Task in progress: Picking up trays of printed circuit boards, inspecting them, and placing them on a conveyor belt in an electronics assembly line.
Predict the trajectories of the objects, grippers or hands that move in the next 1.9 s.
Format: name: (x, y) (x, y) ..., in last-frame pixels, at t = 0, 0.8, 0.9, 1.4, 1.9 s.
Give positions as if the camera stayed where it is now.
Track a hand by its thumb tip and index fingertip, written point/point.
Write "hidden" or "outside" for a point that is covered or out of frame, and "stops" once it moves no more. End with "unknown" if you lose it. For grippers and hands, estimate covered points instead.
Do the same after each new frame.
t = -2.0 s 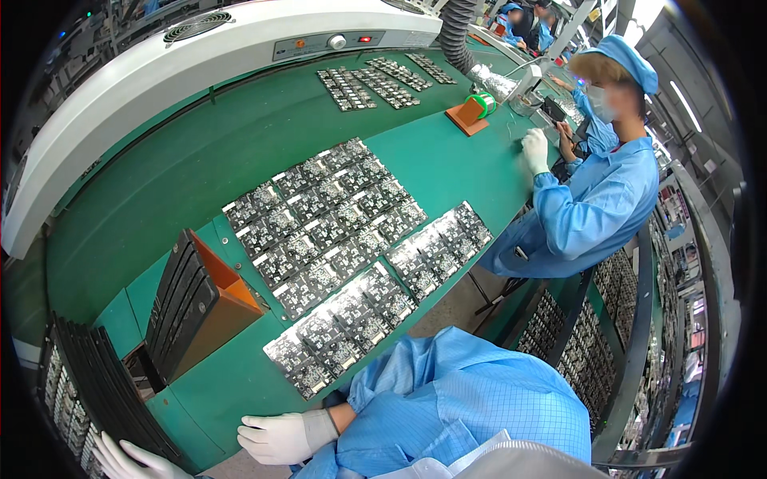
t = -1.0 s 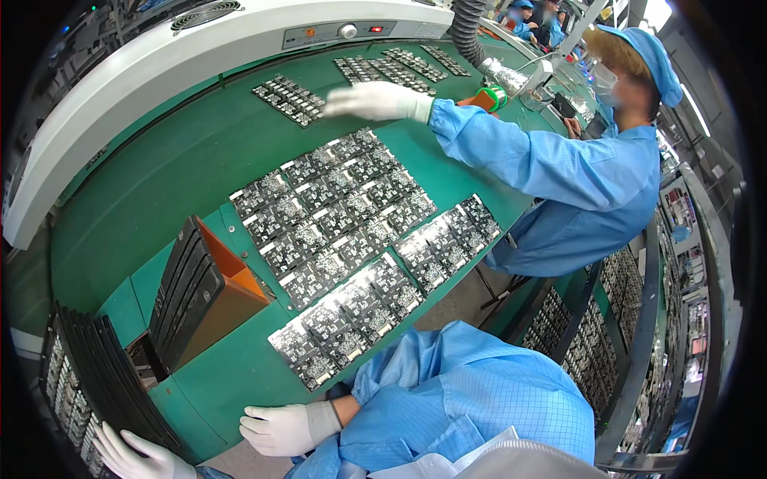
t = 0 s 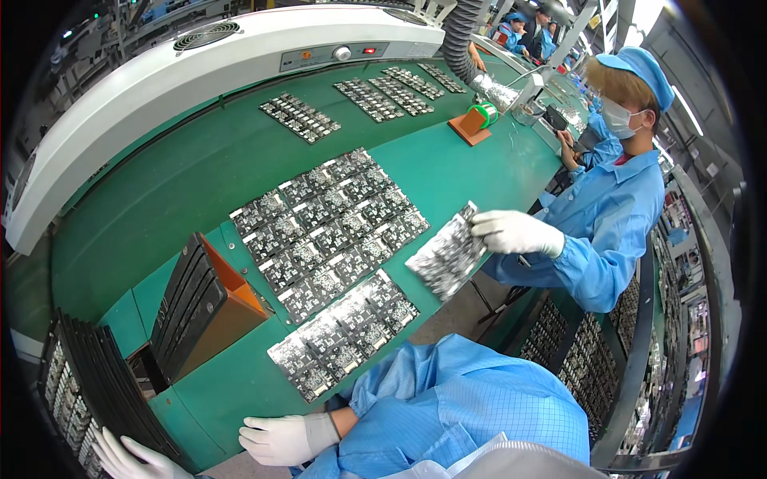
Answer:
left hand: (119, 434)/(104, 428) (127, 425)/(101, 415) (138, 435)/(108, 426) (125, 470)/(110, 471) (138, 441)/(109, 451)
right hand: (269, 456)/(252, 446) (274, 441)/(268, 433) (275, 439)/(259, 433) (272, 436)/(254, 436) (272, 437)/(251, 435)

